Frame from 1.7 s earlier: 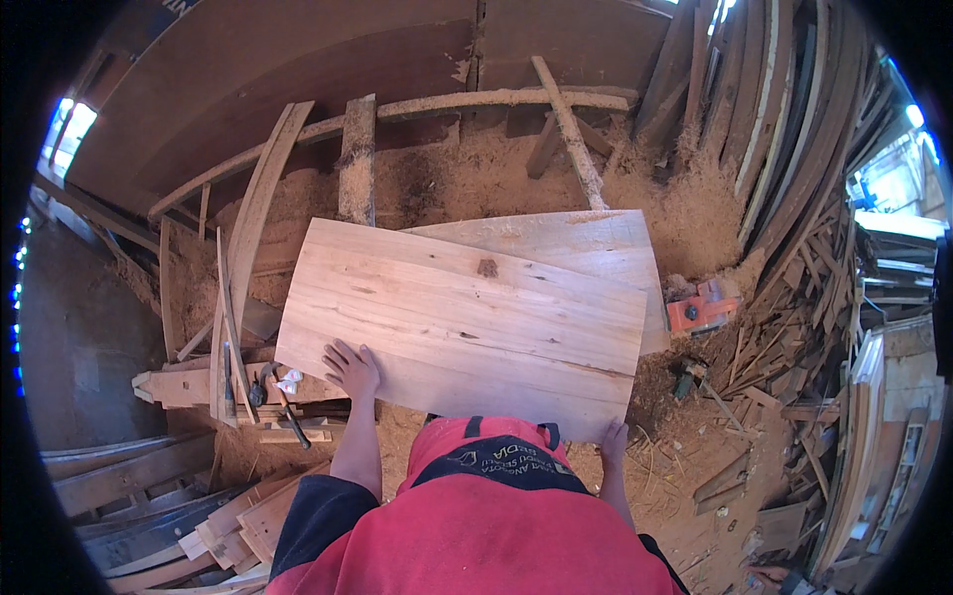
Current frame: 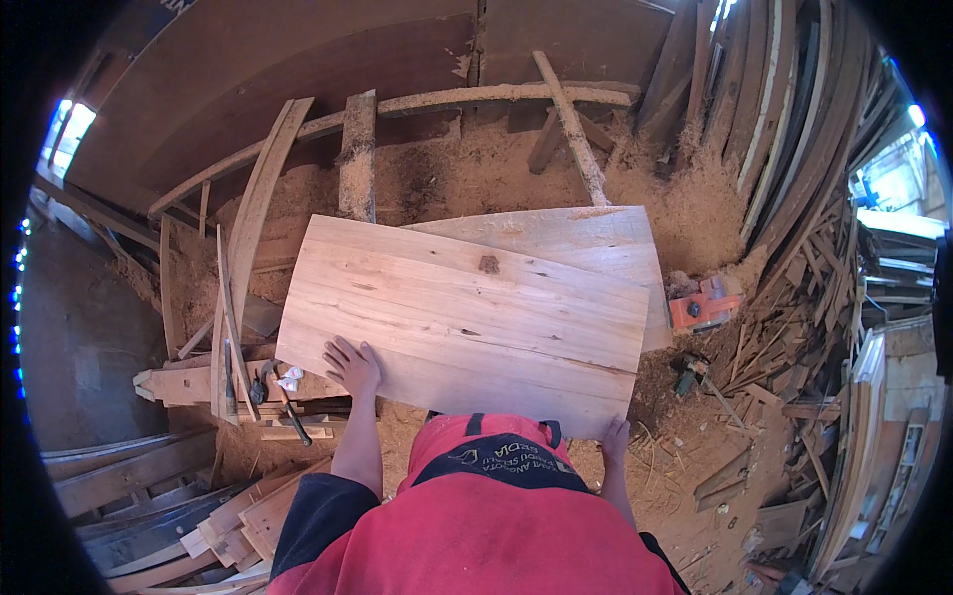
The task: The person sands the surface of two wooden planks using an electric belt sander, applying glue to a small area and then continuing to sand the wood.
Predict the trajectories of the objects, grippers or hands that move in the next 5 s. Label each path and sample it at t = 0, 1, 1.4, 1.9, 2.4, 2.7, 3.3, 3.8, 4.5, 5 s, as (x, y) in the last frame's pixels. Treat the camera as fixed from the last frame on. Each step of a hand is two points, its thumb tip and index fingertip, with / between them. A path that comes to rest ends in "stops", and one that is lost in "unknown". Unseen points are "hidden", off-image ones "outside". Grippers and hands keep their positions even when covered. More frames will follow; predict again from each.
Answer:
wide pale wooden panel with dark square patch: (466, 324) (462, 328) (478, 328) (464, 322) (480, 328) (476, 325) (478, 316) (493, 329) (473, 341) (476, 340)
orange electric sander/planer: (703, 306) (703, 306) (703, 306) (703, 306) (703, 306) (703, 306) (703, 306) (703, 306) (680, 296) (696, 300)
right hand: (618, 416)/(617, 420) (614, 418)/(612, 419) (616, 420)/(619, 421) (611, 412)/(609, 418) (614, 420)/(614, 426) (613, 417)/(611, 426) (601, 407)/(599, 414) (677, 376)/(687, 363) (709, 299)/(709, 278) (719, 303)/(724, 283)

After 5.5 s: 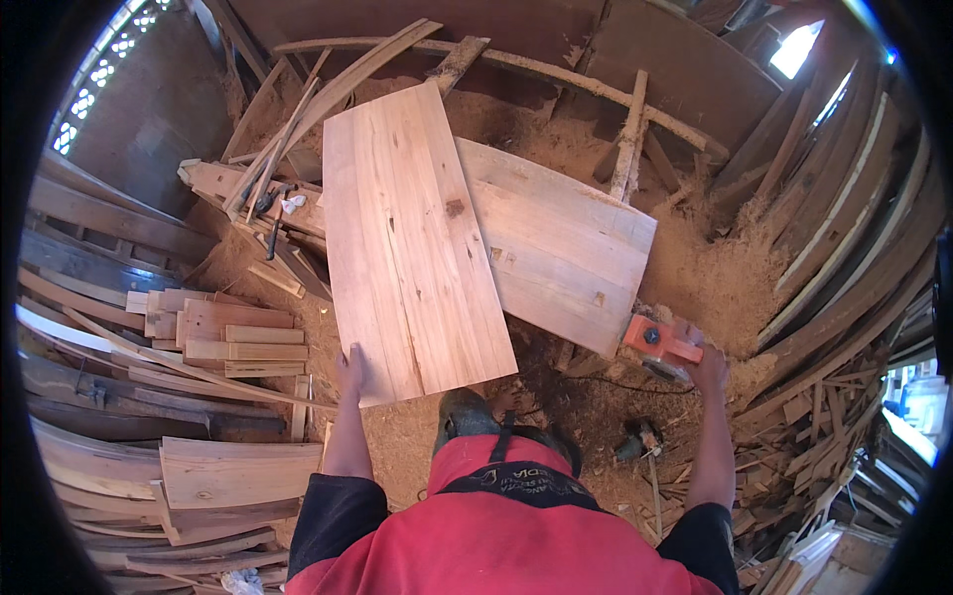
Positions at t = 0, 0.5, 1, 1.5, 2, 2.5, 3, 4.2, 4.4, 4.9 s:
wide pale wooden panel with dark square patch: (412, 245) (417, 240) (420, 247) (421, 229) (420, 225) (418, 225) (420, 226) (516, 249) stops
orange electric sander/planer: (666, 345) (644, 439) (561, 337) (493, 254) (489, 228) (487, 217) (482, 208) (642, 464) (632, 466) (632, 464)
left hand: (351, 345)/(344, 346) (371, 341)/(358, 343) (374, 332)/(354, 333) (400, 273)/(345, 249) (399, 277)/(344, 252) (401, 275)/(345, 251) (402, 276)/(348, 254) (513, 368)/(507, 374) (478, 287)/(469, 291) (519, 172)/(515, 166)
right hand: (685, 362)/(698, 347) (672, 433)/(670, 426) (600, 315)/(576, 322) (503, 248)/(499, 268) (494, 218)/(491, 237) (494, 209)/(491, 229) (493, 189)/(494, 207) (656, 480)/(651, 484) (646, 481)/(638, 487) (645, 492)/(629, 496)

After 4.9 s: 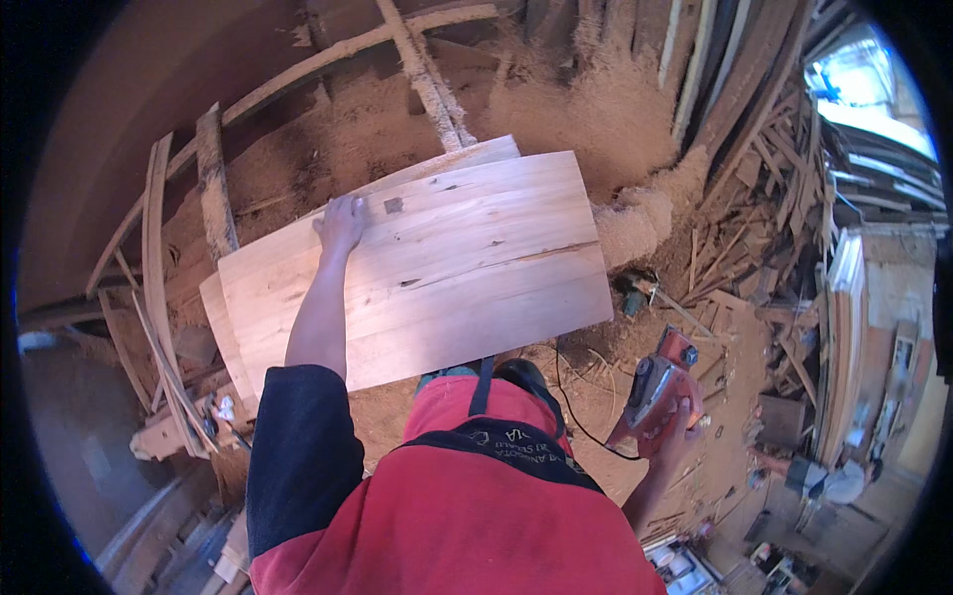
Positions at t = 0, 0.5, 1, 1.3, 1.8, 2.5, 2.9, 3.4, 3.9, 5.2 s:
wide pale wooden panel with dark square patch: (417, 268) (391, 274) (412, 281) (411, 277) (397, 280) (395, 280) (394, 280) (396, 279) hidden (401, 276)
orange electric sander/planer: (661, 393) (605, 355) (551, 313) (548, 320) (493, 201) (512, 276) (487, 227) (508, 227) (563, 318) (532, 166)
left hand: (358, 202)/(349, 196) (322, 230)/(305, 215) (405, 312)/(351, 262) (407, 313)/(351, 262) (416, 320)/(357, 267) unknown
right hand: (686, 401)/(676, 409) (635, 369)/(620, 371) (561, 327)/(553, 333) (556, 340)/(550, 344) (499, 185)/(503, 206) (517, 288)/(516, 297) (490, 224)/(492, 241) (517, 221)/(519, 242) (583, 328)/(573, 320) (552, 149)/(546, 172)

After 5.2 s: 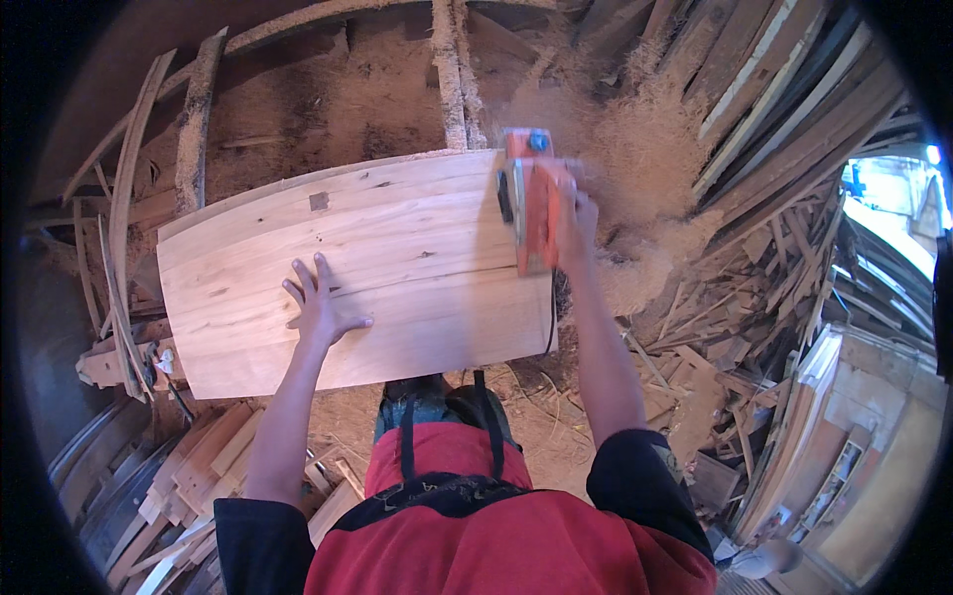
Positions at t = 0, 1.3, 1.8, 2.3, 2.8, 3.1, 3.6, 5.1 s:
wide pale wooden panel with dark square patch: (362, 277) (356, 285) (356, 285) (347, 278) (346, 278) (349, 279) (345, 282) (336, 279)
orange electric sander/planer: (536, 196) (500, 375) (482, 378) (478, 358) (437, 251) (484, 359) (435, 245) (373, 193)
left hand: (366, 325)/(316, 254) (464, 323)/(462, 288) (474, 413)/(493, 392) (332, 348)/(274, 292) (329, 347)/(276, 289) (335, 352)/(278, 293) (331, 347)/(275, 289) (342, 337)/(288, 278)
right hand: (565, 185)/(550, 208) (499, 421)/(508, 391) (485, 424)/(488, 394) (481, 402)/(485, 389) (437, 287)/(447, 267) (489, 403)/(495, 388) (437, 278)/(442, 262) (361, 212)/(371, 204)

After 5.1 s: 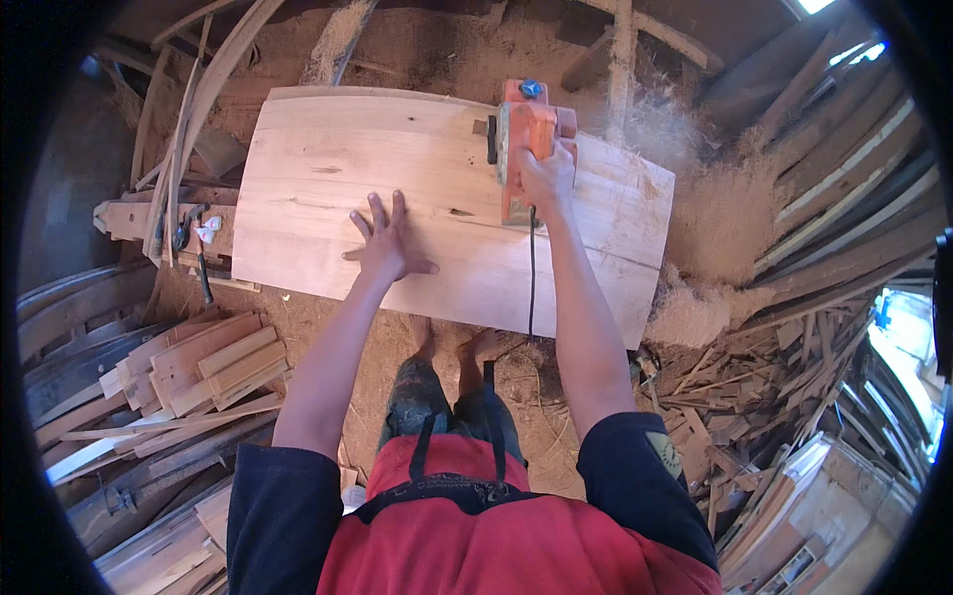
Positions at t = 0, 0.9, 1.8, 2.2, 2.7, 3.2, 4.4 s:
wide pale wooden panel with dark square patch: (451, 213) (430, 211) (418, 207) (411, 204) (404, 202) (406, 200) (380, 196)
orange electric sander/planer: (530, 146) (490, 156) (463, 151) (437, 258) (425, 269) (404, 138) (367, 255)
left hand: (433, 273)/(397, 194) (350, 248)/(317, 183) unknown
right hand: (515, 157)/(522, 155) (479, 170)/(486, 164) (447, 176)/(455, 165) (428, 301)/(436, 280) (412, 308)/(420, 290) (387, 160)/(407, 146) (356, 300)/(367, 283)

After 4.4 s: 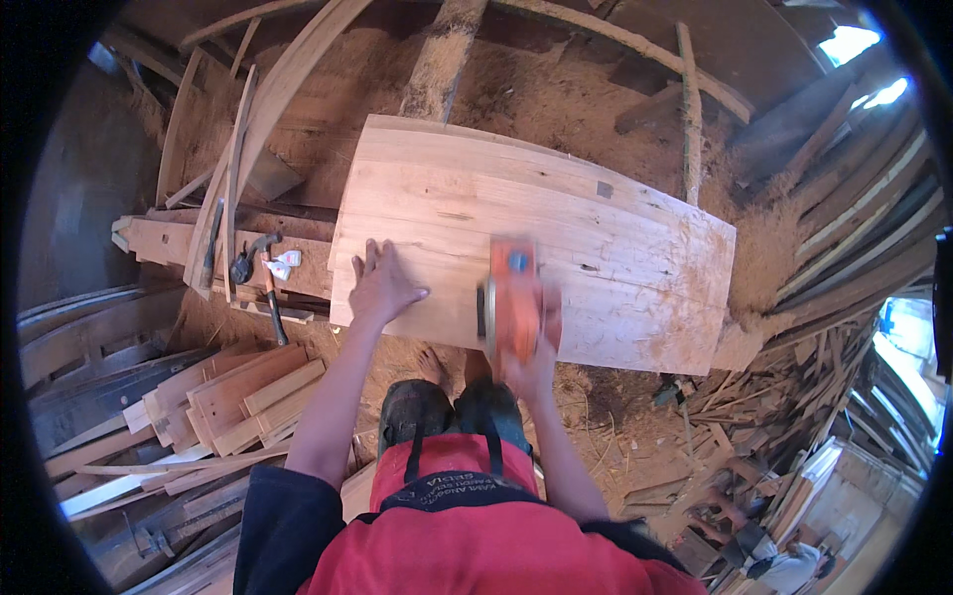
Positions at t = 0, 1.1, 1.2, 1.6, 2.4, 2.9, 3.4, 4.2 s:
wide pale wooden panel with dark square patch: (533, 247) (529, 248) (526, 247) (532, 246) (537, 251) (540, 254) (548, 259) (548, 259)
orange electric sander/planer: (518, 302) (493, 349) (485, 296) (489, 200) (550, 202) (569, 293) (565, 246) (514, 302)
left hand: (423, 300)/(384, 238) (394, 312)/(357, 248) stops
right hand: (507, 345)/(516, 328) (480, 391)/(484, 382) (477, 338)/(481, 327) (477, 219)/(497, 205) (541, 224)/(552, 213) (559, 334)/(564, 323) (554, 298)/(567, 283) (500, 365)/(515, 344)

